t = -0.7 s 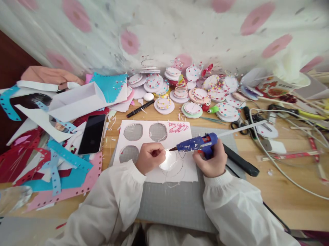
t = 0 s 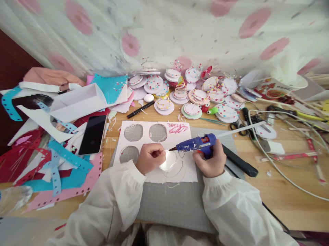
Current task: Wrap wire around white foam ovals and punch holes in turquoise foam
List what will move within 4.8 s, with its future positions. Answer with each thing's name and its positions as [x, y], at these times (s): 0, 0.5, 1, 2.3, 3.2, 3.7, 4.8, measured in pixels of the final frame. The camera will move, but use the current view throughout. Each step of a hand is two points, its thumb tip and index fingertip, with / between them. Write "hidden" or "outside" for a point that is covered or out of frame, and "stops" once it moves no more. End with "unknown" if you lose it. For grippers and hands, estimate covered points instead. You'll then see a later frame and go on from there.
blue hot glue gun: [201, 144] [201, 145] [202, 144] [205, 146] [205, 148] [205, 149] [204, 150]

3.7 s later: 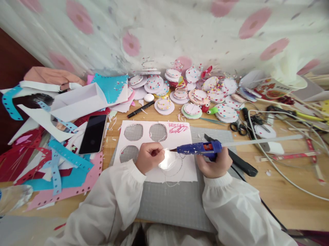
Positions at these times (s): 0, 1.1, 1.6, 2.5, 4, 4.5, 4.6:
blue hot glue gun: [205, 148] [204, 150] [204, 150] [209, 140] [213, 137] stops
white foam oval with wire: [167, 160] [169, 162] [169, 163] [170, 155] [169, 155] stops
left hand: [164, 152]/[158, 159] [165, 155]/[161, 162] [165, 155]/[161, 162] [166, 148]/[160, 156] [167, 143]/[169, 142] [166, 143]/[167, 140] [166, 143]/[167, 140]
right hand: [200, 151]/[207, 150] [198, 151]/[206, 148] [199, 151]/[205, 148] [201, 148]/[208, 144] [200, 145]/[211, 139] stops

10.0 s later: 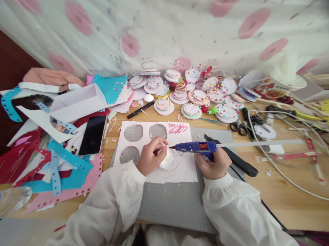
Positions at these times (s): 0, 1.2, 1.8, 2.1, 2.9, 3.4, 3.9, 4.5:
blue hot glue gun: [202, 148] [201, 148] [203, 144] [211, 141] [202, 146] stops
right hand: [201, 150]/[202, 149] [200, 151]/[202, 149] [198, 149]/[202, 142] [196, 145]/[208, 138] [197, 149]/[201, 145] stops

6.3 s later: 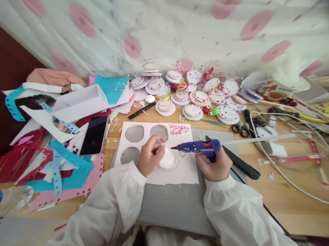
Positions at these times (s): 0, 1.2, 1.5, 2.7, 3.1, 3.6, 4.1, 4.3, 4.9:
blue hot glue gun: [205, 147] [285, 181] [288, 184] stops
white foam oval with wire: [167, 159] [162, 158] [163, 152] [165, 150] [165, 145] [168, 144] [167, 145] [168, 146] [169, 148]
left hand: [165, 146]/[164, 143] [160, 145]/[159, 144] [157, 141]/[155, 139] [166, 157]/[171, 139] [173, 153]/[170, 140] [172, 151]/[171, 134] [172, 156]/[168, 136] [174, 159]/[169, 136] [173, 161]/[170, 138]
right hand: [199, 151]/[204, 147] [275, 182]/[292, 196] [200, 157]/[198, 152] [185, 144]/[184, 144] [171, 160]/[172, 151] [182, 154]/[171, 150] [185, 154]/[172, 152] [186, 156]/[171, 154] [185, 158]/[170, 156]

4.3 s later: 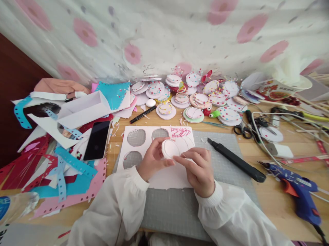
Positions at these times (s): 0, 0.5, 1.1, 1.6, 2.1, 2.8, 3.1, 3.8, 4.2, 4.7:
white foam oval with wire: [170, 150] [171, 151] [171, 152] [165, 149] [168, 153] [173, 159] [174, 161] stops
left hand: [176, 163]/[170, 140] [175, 165]/[171, 142] [175, 165]/[173, 143] [161, 147]/[171, 141] [164, 147]/[177, 146] [174, 163]/[181, 148] [175, 165]/[182, 152] [174, 163]/[182, 153] [175, 164]/[183, 155] [178, 169]/[185, 158]
right hand: [189, 159]/[173, 158] [187, 162]/[172, 159] [186, 162]/[172, 162] [191, 161]/[195, 151] [183, 153]/[184, 149] [186, 156]/[184, 151] [187, 157]/[182, 151] [187, 156]/[185, 149] [185, 157]/[181, 151] [187, 156]/[182, 151]

